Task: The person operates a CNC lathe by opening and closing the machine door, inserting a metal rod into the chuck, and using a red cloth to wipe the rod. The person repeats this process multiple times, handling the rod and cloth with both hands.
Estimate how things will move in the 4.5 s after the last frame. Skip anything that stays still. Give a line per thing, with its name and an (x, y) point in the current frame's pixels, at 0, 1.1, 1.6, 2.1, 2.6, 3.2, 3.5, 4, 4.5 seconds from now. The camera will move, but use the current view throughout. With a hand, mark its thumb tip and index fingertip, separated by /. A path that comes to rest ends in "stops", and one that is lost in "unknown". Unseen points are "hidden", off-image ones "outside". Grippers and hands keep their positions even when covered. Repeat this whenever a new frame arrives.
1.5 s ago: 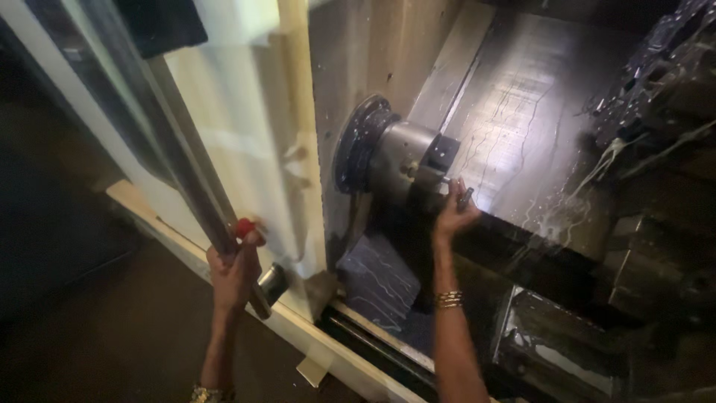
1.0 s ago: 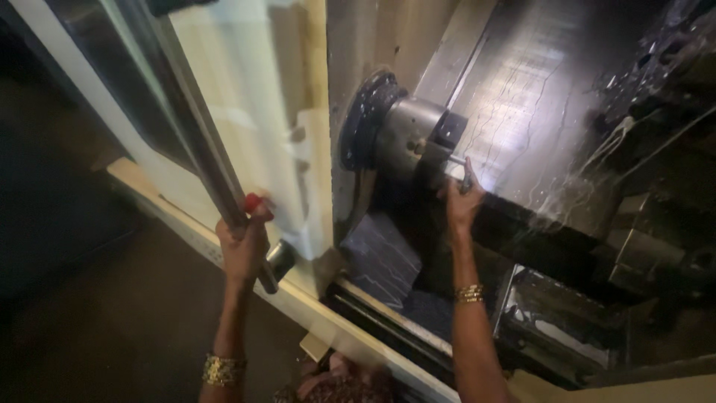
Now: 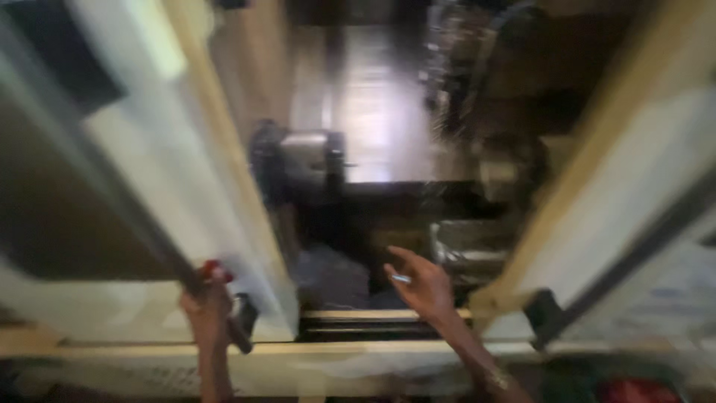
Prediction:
sliding machine door with window: (67, 196) (230, 180) (309, 166) (345, 154) (324, 176) stops
metal rod: (401, 279) (713, 286) (712, 294) hidden hidden outside outside outside (460, 379)
small red cloth: (215, 271) (362, 263) (462, 266) (497, 253) (432, 365) (421, 376) (415, 385) (408, 383) (387, 389)
left hand: (216, 273)/(218, 270) (372, 263)/(370, 268) (473, 270)/(466, 276) (509, 264)/(492, 253) (451, 382)/(436, 352) outside/(429, 379) outside/(426, 390) outside/(419, 380) outside/(402, 386)
right hand: (389, 271)/(394, 249) (687, 259)/outside (685, 268)/outside (602, 344)/(608, 320) (495, 391)/(478, 381) outside/(464, 394) outside/(453, 396) outside/(455, 390) (488, 384)/(478, 372)

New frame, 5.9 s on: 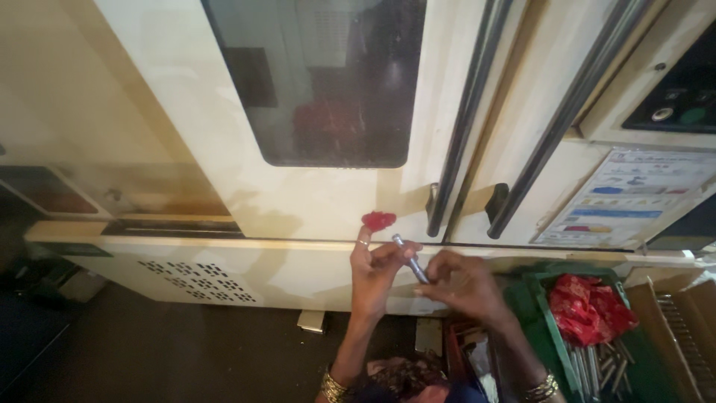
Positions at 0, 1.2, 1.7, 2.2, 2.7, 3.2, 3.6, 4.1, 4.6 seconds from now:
metal rod: (411, 260) (423, 265) (431, 256) (417, 257) (416, 256) (420, 249) (417, 247) (425, 245) (425, 247)
small red cloth: (378, 221) (395, 244) (376, 238) (381, 249) (371, 243) (370, 237) (367, 239) (376, 238) (380, 240)
left hand: (410, 244)/(390, 216) (431, 272)/(403, 230) (423, 271)/(380, 228) (417, 261)/(395, 241) (415, 265)/(372, 228) (404, 268)/(373, 223) (402, 265)/(372, 231) (406, 267)/(387, 232) (402, 273)/(381, 233)
right hand: (424, 287)/(430, 277) (449, 237)/(438, 241) (459, 228)/(444, 229) (451, 231)/(440, 227) (448, 236)/(436, 230) (451, 232)/(439, 226) (434, 240)/(426, 229) (425, 248)/(417, 242) (436, 241)/(430, 233)

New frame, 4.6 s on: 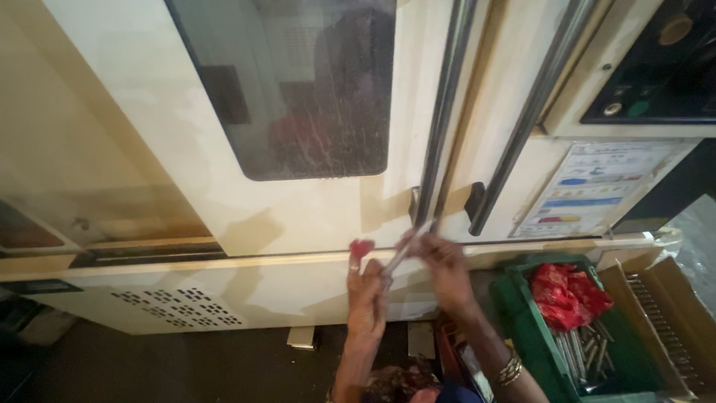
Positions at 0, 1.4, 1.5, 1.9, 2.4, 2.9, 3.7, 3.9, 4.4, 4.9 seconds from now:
metal rod: (405, 250) (439, 251) (441, 252) (424, 250) (428, 274) (412, 283) (419, 292) (421, 294) (425, 300) (413, 282)
small red cloth: (361, 247) (326, 267) (329, 271) (362, 255) (402, 261) (393, 263) (428, 291) (443, 302) (440, 283) (428, 264)
small yellow-handled gauge pin: hidden hidden (510, 354) hidden hidden hidden hidden hidden hidden (449, 292)
left hand: (385, 277)/(362, 240) (348, 276)/(335, 260) (346, 280)/(330, 262) (398, 277)/(374, 248) (424, 277)/(401, 241) (424, 285)/(406, 256) (426, 308)/(429, 301) (435, 319)/(437, 316) (425, 298)/(435, 283) (419, 280)/(432, 264)
right hand: (415, 243)/(409, 236) (428, 275)/(421, 264) (449, 262)/(441, 249) (426, 262)/(427, 249) (423, 271)/(418, 251) (410, 284)/(404, 268) (486, 352)/(496, 347) (486, 349)/(496, 345) (482, 336)/(489, 333) (459, 303)/(450, 282)

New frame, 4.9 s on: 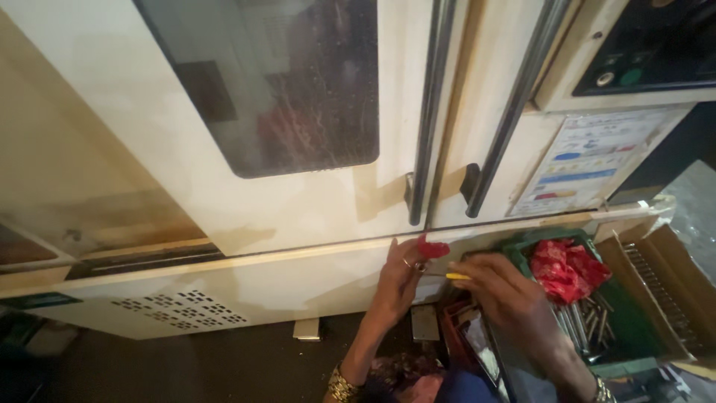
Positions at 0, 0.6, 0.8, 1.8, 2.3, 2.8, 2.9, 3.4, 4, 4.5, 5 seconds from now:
metal rod: (418, 268) (421, 264) (415, 261) (402, 263) (450, 276) (645, 280) (703, 309) hidden hidden hidden hidden
small red cloth: (433, 249) (432, 248) (424, 244) (415, 240) (463, 256) (398, 205) (386, 198) (392, 166) (432, 130) (428, 151) (419, 160)
small yellow-handled gauge pin: (456, 275) (441, 262) (457, 263) (502, 322) (514, 338) stops
left hand: (425, 265)/(437, 248) (424, 263)/(433, 248) (417, 255)/(425, 237) (419, 254)/(422, 240) (461, 273)/(456, 261) (403, 216)/(400, 205) (399, 207)/(391, 198) (425, 179)/(385, 171) (442, 139)/(438, 139) (431, 162)/(422, 144) (424, 168)/(420, 177)
right hand: (467, 286)/(457, 265) (464, 279)/(438, 261) (480, 274)/(463, 258) (502, 329)/(510, 332) (460, 295)/(462, 274) (639, 297)/(646, 295) (691, 317)/(703, 321) (683, 355)/(701, 359) (611, 302)/(616, 305) (567, 322)/(580, 315) (600, 283)/(611, 268)

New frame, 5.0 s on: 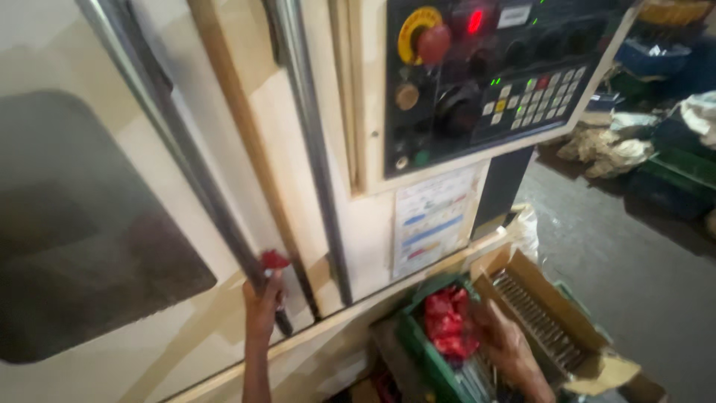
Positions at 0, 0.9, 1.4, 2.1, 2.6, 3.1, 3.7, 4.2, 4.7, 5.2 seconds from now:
metal rod: (474, 308) (362, 313) (356, 313) (359, 223) (330, 239) (339, 234) (345, 237) (341, 242) stops
small red cloth: (274, 261) (277, 263) (280, 265) (285, 264) stops
right hand: (473, 327)/(477, 310) (366, 320)/(355, 309) (377, 321)/(367, 307) (364, 221)/(351, 222) (347, 213)/(335, 230) (355, 212)/(338, 231) (363, 220)/(343, 233) (360, 228)/(340, 239) stops

